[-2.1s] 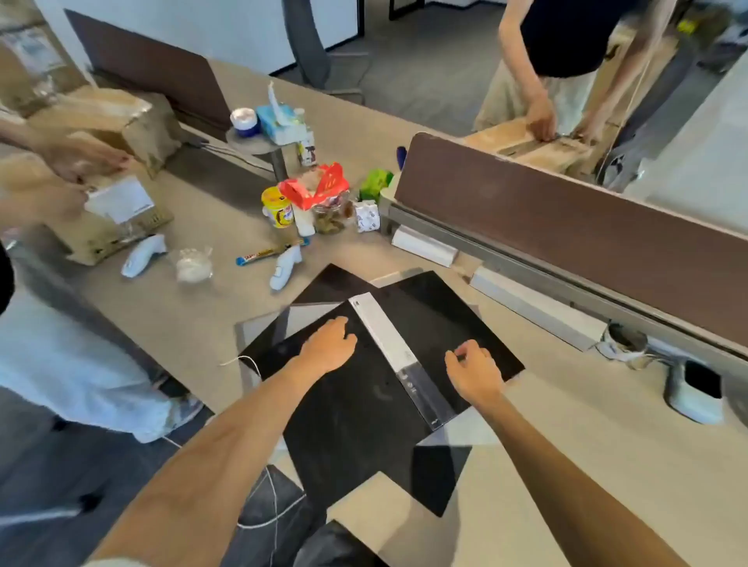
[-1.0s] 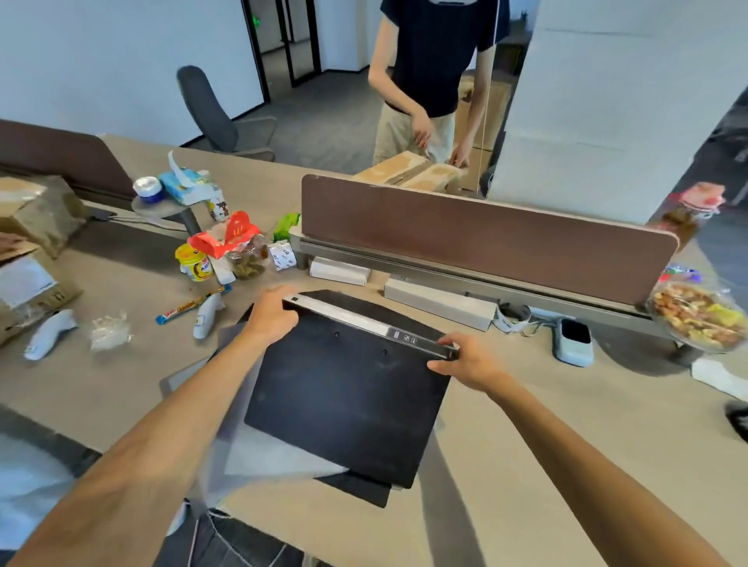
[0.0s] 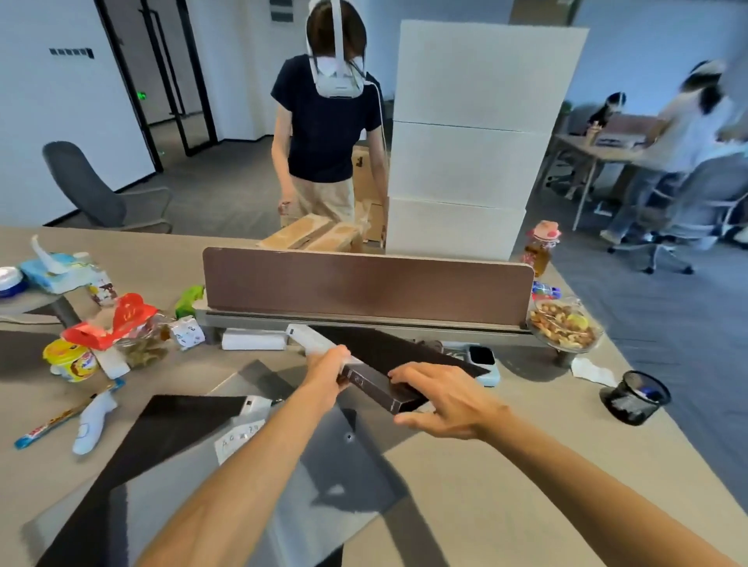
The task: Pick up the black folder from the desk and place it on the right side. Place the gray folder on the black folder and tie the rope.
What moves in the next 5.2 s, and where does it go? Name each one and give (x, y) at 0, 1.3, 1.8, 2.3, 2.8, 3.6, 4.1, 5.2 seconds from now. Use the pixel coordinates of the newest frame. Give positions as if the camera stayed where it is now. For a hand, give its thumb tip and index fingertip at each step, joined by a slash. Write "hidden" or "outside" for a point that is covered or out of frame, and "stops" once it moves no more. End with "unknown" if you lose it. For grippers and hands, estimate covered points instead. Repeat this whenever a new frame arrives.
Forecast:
black folder with white spine label: (380, 358) (505, 486) (488, 461) stops
translucent gray folder with string tie: (269, 491) (269, 491) (269, 491) (254, 508) (252, 484) (310, 381) (302, 432) (302, 480)
left hand: (350, 353)/(342, 351) (446, 461)/(434, 441) (358, 477)/(354, 457) (268, 478)/(258, 448) (242, 462)/(242, 437) (261, 379)/(249, 368) (257, 418)/(245, 396) (322, 508)/(317, 458)
right hand: (394, 409)/(390, 376) (557, 481)/(556, 471) (423, 447)/(418, 439) (362, 461)/(369, 455) (340, 416)/(333, 410) (365, 362)/(358, 351) (377, 417)/(384, 426) (341, 470)/(345, 478)

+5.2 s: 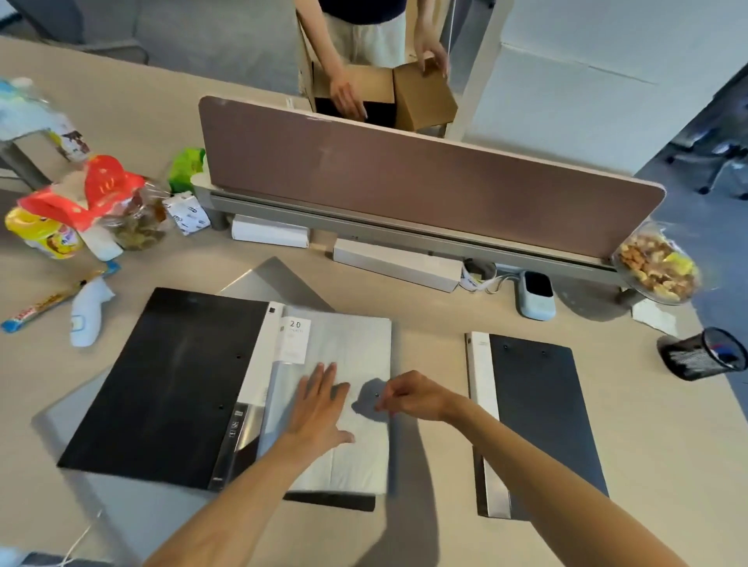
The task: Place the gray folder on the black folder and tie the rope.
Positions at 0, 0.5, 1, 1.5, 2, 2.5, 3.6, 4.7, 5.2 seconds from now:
translucent gray folder with string tie: (333, 403) (333, 407) (336, 404) (337, 405) (333, 403) (335, 404) (327, 407) (427, 419) (550, 439)
left hand: (354, 434)/(348, 380) (326, 410)/(338, 381) (349, 420)/(361, 377) (346, 425)/(338, 371) (342, 429)/(338, 372) (342, 427)/(339, 373) (297, 401)/(277, 356) (378, 371)/(365, 361) (499, 414)/(495, 380)
right hand: (382, 407)/(385, 415) (384, 377)/(373, 380) (403, 401)/(405, 403) (361, 406)/(362, 391) (387, 390)/(393, 393) (381, 405)/(388, 413) (405, 410)/(394, 400) (488, 406)/(485, 411) (615, 438)/(606, 440)

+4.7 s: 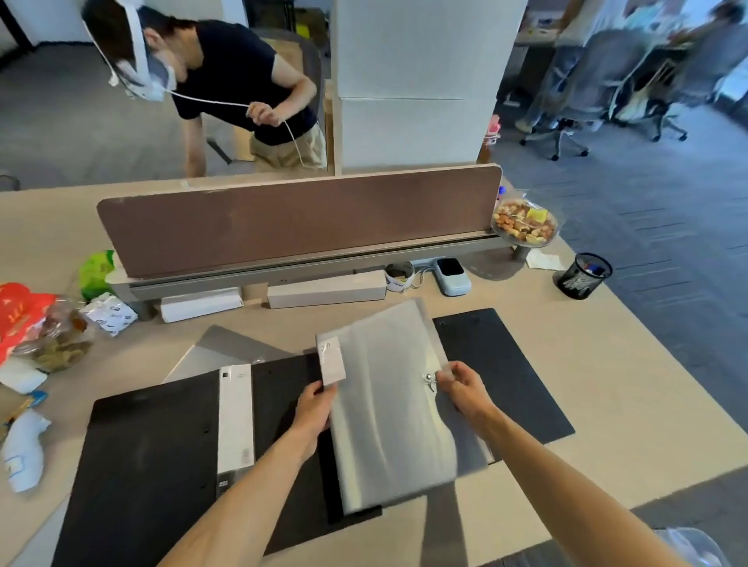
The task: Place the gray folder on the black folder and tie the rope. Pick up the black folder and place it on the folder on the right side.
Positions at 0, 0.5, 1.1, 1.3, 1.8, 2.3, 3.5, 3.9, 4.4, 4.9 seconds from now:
translucent gray folder with string tie: (395, 406) (498, 381) (493, 375) (493, 375) (493, 375) (493, 375) (493, 375) (493, 375) (493, 375) (500, 381)
black folder with white spine label: (228, 456) (228, 456) (228, 456) (228, 456) (241, 457) (227, 461) (277, 389) (345, 423) stops
left hand: (340, 383)/(328, 382) (452, 377)/(440, 353) (422, 393)/(414, 377) (380, 407)/(373, 393) (254, 462)/(242, 438) (235, 472)/(216, 437) (205, 386)/(180, 375) (285, 428)/(274, 400) (394, 401)/(398, 387) (454, 367)/(438, 362)
right hand: (438, 373)/(438, 379) (543, 360)/(538, 365) (472, 363)/(463, 366) (423, 379)/(414, 378) (336, 415)/(338, 400) (320, 398)/(321, 383) (315, 341)/(307, 309) (379, 382)/(372, 361) (458, 381)/(446, 366) (518, 347)/(516, 341)

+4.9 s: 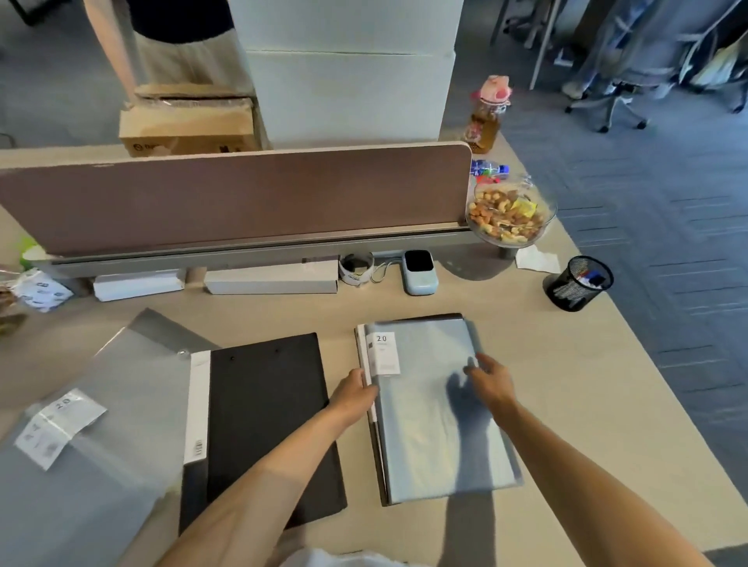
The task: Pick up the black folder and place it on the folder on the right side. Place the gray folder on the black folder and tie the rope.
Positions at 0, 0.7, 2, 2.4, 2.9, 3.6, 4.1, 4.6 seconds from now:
black folder with white spine label: (430, 409) (382, 413) (350, 430) (418, 419) hidden hidden hidden hidden
translucent gray folder with string tie: (438, 407) (370, 418) (336, 436) (416, 424) (376, 385) stops
black folder with white spine label: (263, 427) (263, 427) (340, 439) (417, 426) hidden hidden hidden hidden
translucent gray folder with string tie: (93, 450) (93, 450) (93, 450) (93, 450) (93, 450) (111, 468) (100, 462) (102, 410)
left hand: (382, 386)/(373, 376) (324, 385)/(315, 372) (300, 410)/(289, 393) (376, 404)/(358, 378) (275, 419)/(249, 382) (151, 524)/(177, 453) (99, 494)/(137, 437) (104, 491)/(75, 435)
right hand: (467, 369)/(471, 359) (406, 373)/(411, 379) (402, 413)/(409, 387) (475, 395)/(468, 382) (340, 370)/(332, 354) (220, 433)/(229, 417) (193, 384)/(192, 388) (185, 343)/(175, 319)

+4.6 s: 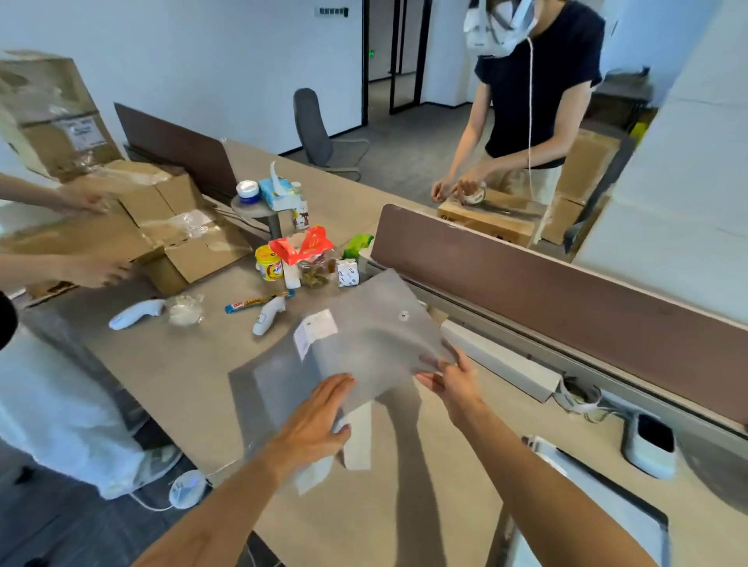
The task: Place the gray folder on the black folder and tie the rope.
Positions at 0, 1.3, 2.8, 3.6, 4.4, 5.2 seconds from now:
translucent gray folder with string tie: (339, 368) (335, 398) stops
left hand: (348, 425)/(354, 377) (300, 404)/(302, 391) (341, 425)/(355, 387) stops
right hand: (441, 365)/(441, 345) (411, 408)/(406, 415) (389, 416)/(387, 415) (361, 419)/(360, 419) (379, 408)/(378, 408) (360, 433)/(358, 436)

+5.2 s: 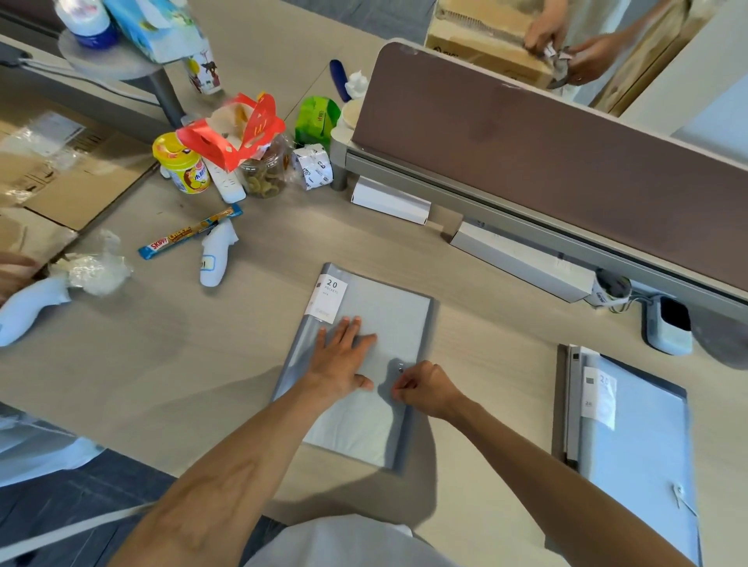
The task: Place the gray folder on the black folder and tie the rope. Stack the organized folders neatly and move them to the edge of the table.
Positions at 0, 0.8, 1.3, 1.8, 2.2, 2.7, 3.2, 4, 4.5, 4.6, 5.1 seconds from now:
translucent gray folder with string tie: (637, 454) (637, 454) (637, 454) (637, 454) (637, 454) (637, 454) (637, 454) (637, 454) (637, 454) (644, 460) (686, 501)
translucent gray folder with string tie: (356, 365) (359, 367) (358, 368) (359, 367) (358, 367) (360, 365) (359, 369) (551, 411) (634, 479) (637, 484) (695, 487)
left hand: (371, 381)/(372, 331) (373, 382)/(363, 322) (374, 381)/(364, 321) (374, 381)/(364, 322) (374, 381)/(364, 321) (374, 380)/(363, 322) (328, 361)/(306, 322) (517, 361)/(522, 356) (619, 460)/(553, 419) (626, 468)/(555, 429) (712, 484)/(672, 435)
right hand: (400, 393)/(396, 394) (416, 358)/(408, 356) (415, 372)/(416, 366) (416, 371)/(419, 381) (415, 377)/(413, 378) (408, 371)/(411, 377) (437, 376)/(423, 358) (631, 417)/(623, 429) (701, 487)/(692, 491) (690, 490)/(685, 488) (732, 476)/(731, 471)

